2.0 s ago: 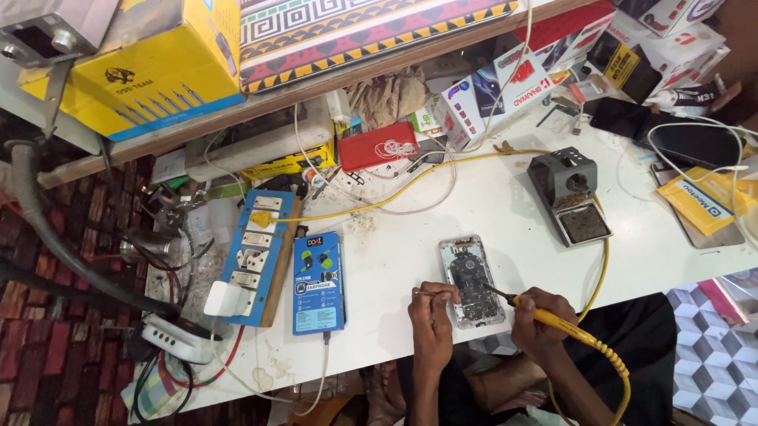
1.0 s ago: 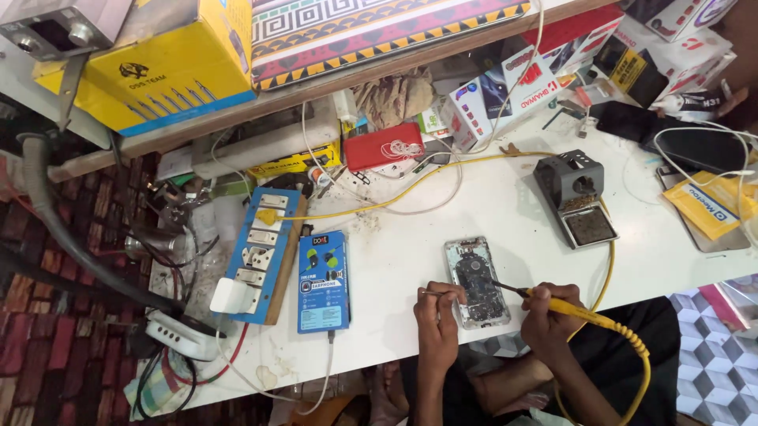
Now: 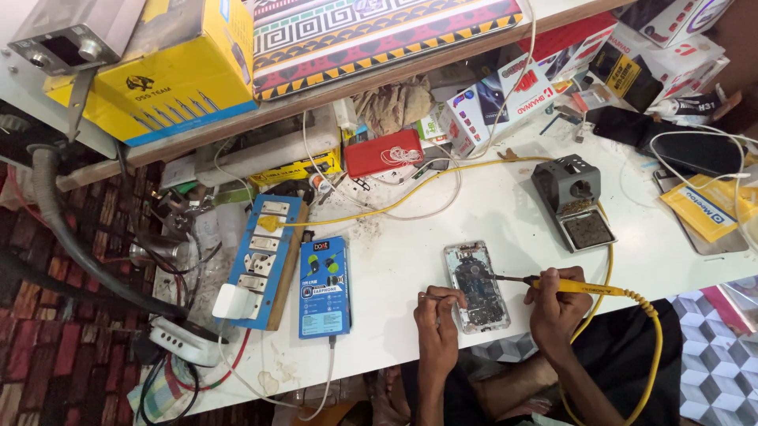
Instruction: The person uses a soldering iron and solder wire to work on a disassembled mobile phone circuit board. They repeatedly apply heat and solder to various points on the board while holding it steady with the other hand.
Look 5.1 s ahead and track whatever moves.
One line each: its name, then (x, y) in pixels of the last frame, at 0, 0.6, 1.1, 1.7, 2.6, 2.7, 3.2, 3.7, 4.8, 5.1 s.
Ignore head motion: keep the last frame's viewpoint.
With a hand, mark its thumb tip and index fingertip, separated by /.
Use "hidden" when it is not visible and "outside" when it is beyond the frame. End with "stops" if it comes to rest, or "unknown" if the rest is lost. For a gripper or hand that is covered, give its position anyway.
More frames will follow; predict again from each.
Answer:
yellow soldering iron: (566, 285) (568, 282) (567, 278) (562, 271) (534, 249) (524, 248) (532, 250) (528, 250) (528, 261) (532, 261)
right hand: (551, 269)/(545, 279) (553, 266)/(543, 276) (553, 262)/(543, 274) (547, 257)/(536, 269) (510, 241)/(512, 250) (498, 243)/(502, 252) (509, 240)/(513, 250) (504, 242)/(511, 251) (501, 252)/(508, 263) (503, 256)/(506, 260)

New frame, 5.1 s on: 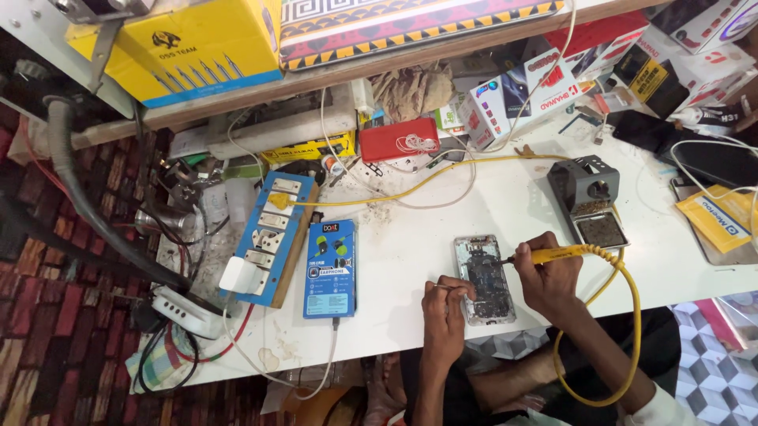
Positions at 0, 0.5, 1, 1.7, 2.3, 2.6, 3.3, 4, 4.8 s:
yellow soldering iron: (544, 256) (599, 275) (606, 290) (604, 292) (597, 292) (597, 292) (595, 285) (600, 288) (595, 283)
thin metal tweezers: (444, 288) (443, 288) (442, 292) (444, 295) (442, 295) (441, 294) (455, 296) (453, 282) (444, 269)
left hand: (457, 286)/(463, 297) (457, 285)/(463, 297) (456, 287)/(461, 297) (455, 291)/(463, 298) (454, 288)/(462, 298) (453, 286)/(462, 298) (464, 291)/(460, 297) (439, 274)/(456, 276) (450, 267)/(460, 271)
right hand: (515, 249)/(517, 254) (587, 263)/(581, 264) (598, 272)/(585, 283) (595, 274)/(579, 284) (584, 275)/(574, 281) (587, 275)/(575, 283) (584, 269)/(570, 278) (592, 272)/(579, 281) (584, 266)/(571, 275)

